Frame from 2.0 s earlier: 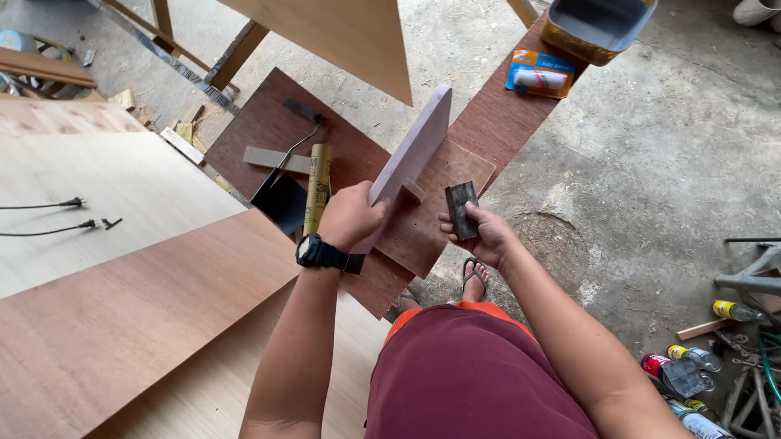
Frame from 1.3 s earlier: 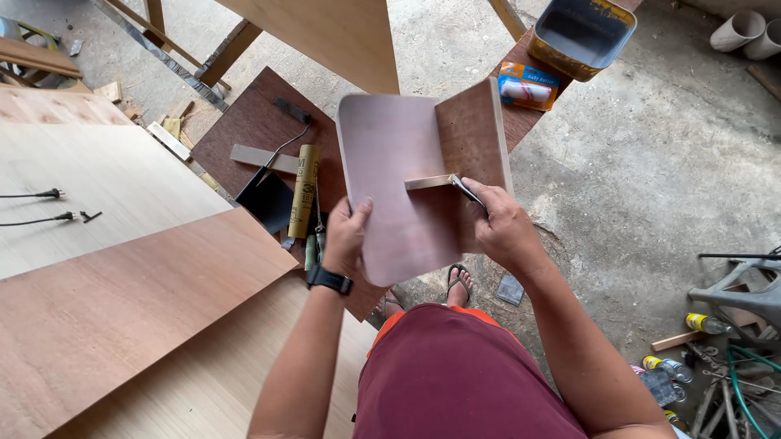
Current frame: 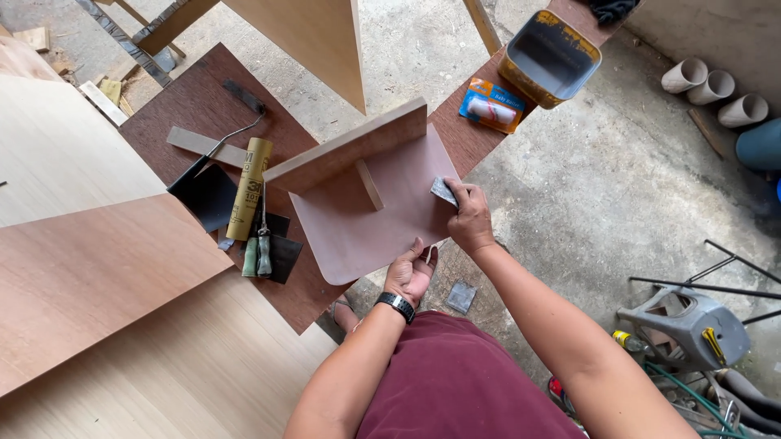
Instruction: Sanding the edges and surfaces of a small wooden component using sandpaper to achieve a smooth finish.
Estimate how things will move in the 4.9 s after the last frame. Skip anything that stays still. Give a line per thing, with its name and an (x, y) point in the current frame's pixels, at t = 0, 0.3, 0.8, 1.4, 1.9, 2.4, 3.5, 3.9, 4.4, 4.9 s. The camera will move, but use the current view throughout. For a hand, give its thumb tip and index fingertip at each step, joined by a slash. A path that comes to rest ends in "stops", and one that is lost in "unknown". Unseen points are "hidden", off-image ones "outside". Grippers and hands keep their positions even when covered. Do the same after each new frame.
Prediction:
small pink wooden shelf with bracket: (370, 189) (376, 193) (377, 193) (384, 193) stops
folded dark sandpaper: (445, 191) (448, 190) (442, 194) (420, 234) (422, 240) (414, 225) (418, 236) (421, 238) (441, 239) (449, 217)
left hand: (422, 239)/(415, 236) (433, 235)/(434, 237) (375, 220)/(376, 219) (342, 170)/(343, 159) (342, 169)/(345, 158) (343, 168)/(345, 157) (341, 166)/(344, 156) (343, 169)/(343, 158) stops
right hand: (461, 207)/(444, 177) (463, 202)/(446, 177) (454, 205)/(442, 186) (439, 246)/(418, 224) (444, 251)/(421, 231) (433, 236)/(413, 213) (439, 250)/(419, 225) (443, 254)/(425, 227) (458, 259)/(445, 229) (468, 243)/(456, 210)

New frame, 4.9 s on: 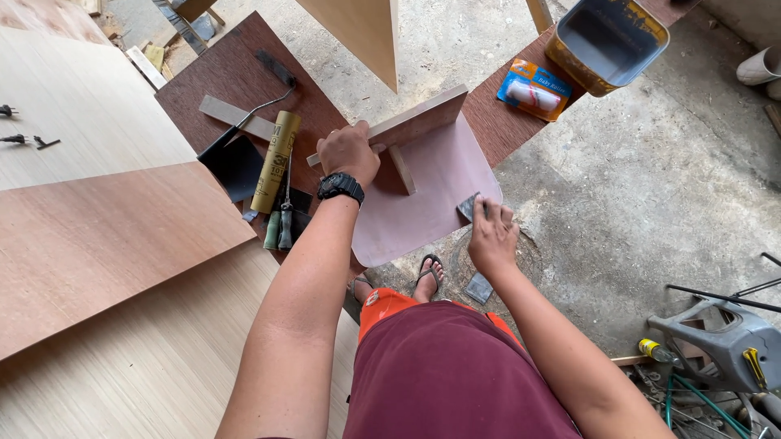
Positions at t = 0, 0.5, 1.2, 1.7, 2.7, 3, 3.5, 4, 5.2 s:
folded dark sandpaper: (471, 207) (475, 222) (472, 220) (475, 204) (475, 216) (477, 215) (476, 213) (469, 221) (480, 205)

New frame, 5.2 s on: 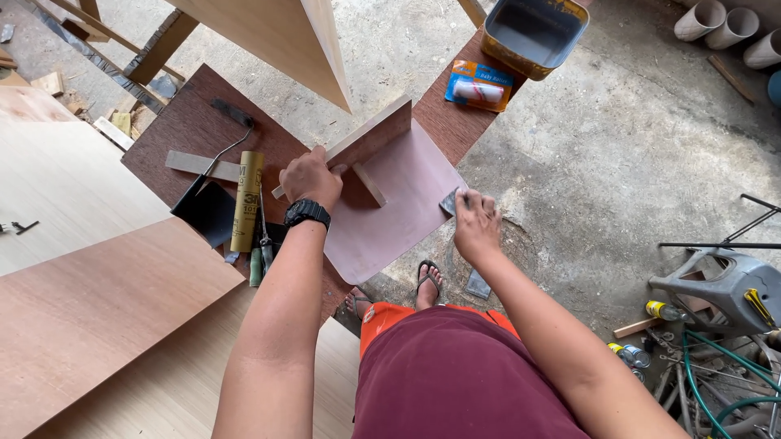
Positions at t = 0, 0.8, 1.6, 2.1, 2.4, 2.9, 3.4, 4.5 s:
small pink wooden shelf with bracket: (375, 190) (372, 189) (372, 189) (368, 187) (366, 187) (353, 185) stops
folded dark sandpaper: (451, 202) (454, 201) (411, 247) (439, 246) (433, 250) (425, 256) (411, 274) (401, 276)
left hand: (339, 169)/(325, 167) (340, 169)/(324, 168) (337, 166)/(325, 167) (333, 169)/(323, 164) (323, 175)/(317, 167) (315, 184)/(303, 173) (312, 188)/(304, 181) (307, 190)/(299, 179)
right hand: (474, 224)/(459, 196) (479, 223)/(461, 195) (429, 271)/(413, 239) (438, 249)/(440, 235) (431, 255)/(439, 238) (415, 258)/(419, 246) (410, 282)/(410, 258) (395, 260)/(409, 256)

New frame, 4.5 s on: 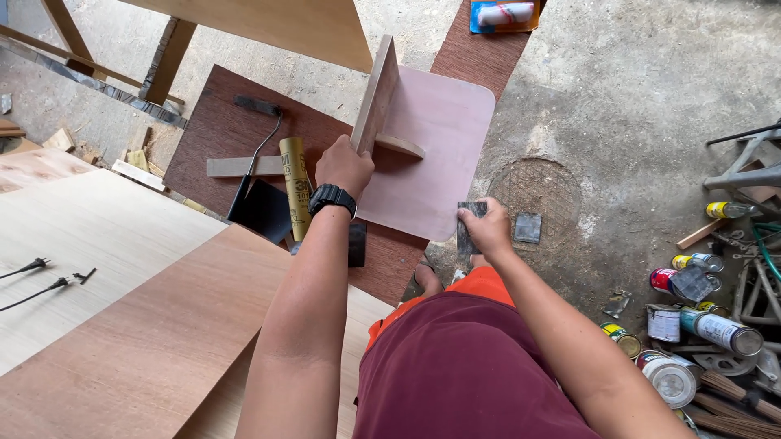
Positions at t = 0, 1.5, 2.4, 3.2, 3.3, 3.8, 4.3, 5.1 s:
folded dark sandpaper: (470, 227) (467, 213) (464, 213) (468, 220) (465, 205) (464, 204) (464, 211) (455, 197)
right hand: (460, 212)/(472, 206) (456, 203)/(476, 204) (452, 206)/(472, 206) (461, 214)/(477, 214) (456, 201)/(473, 200) (453, 201)/(472, 197) (452, 209)/(473, 204) (443, 195)/(465, 192)

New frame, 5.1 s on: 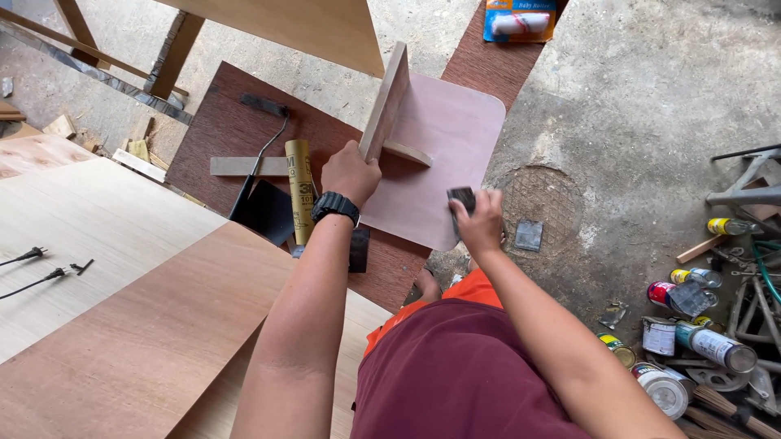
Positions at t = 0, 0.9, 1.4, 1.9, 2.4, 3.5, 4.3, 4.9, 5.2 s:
folded dark sandpaper: (461, 206) (467, 221) (463, 211) (460, 191) (473, 206) (461, 200) (450, 188) (454, 209) (446, 202)
right hand: (449, 204)/(471, 201) (455, 217)/(475, 218) (452, 207)/(475, 208) (450, 184)/(471, 185) (466, 211)/(477, 199) (454, 207)/(469, 199) (445, 194)/(458, 187) (450, 217)/(464, 208) (443, 208)/(452, 201)

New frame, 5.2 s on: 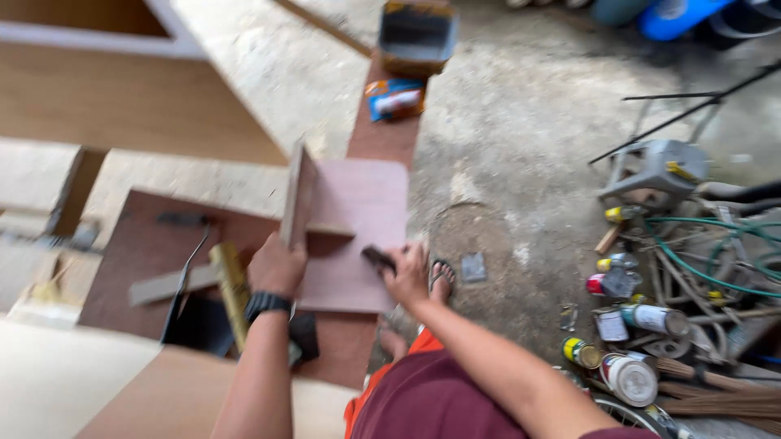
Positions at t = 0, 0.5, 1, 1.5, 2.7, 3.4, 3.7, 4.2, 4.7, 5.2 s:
folded dark sandpaper: (379, 260) (388, 267) (378, 255) (382, 259) (381, 273) (388, 273) (379, 261) (387, 275) (378, 269) (367, 256)
right hand: (379, 266)/(385, 258) (382, 268)/(395, 262) (371, 257)/(384, 252) (384, 269)/(393, 253) (383, 274)/(395, 273) (389, 277)/(402, 276) (379, 265)/(393, 264) (386, 276)/(401, 276) (378, 272)/(393, 273) (369, 259)/(382, 258)

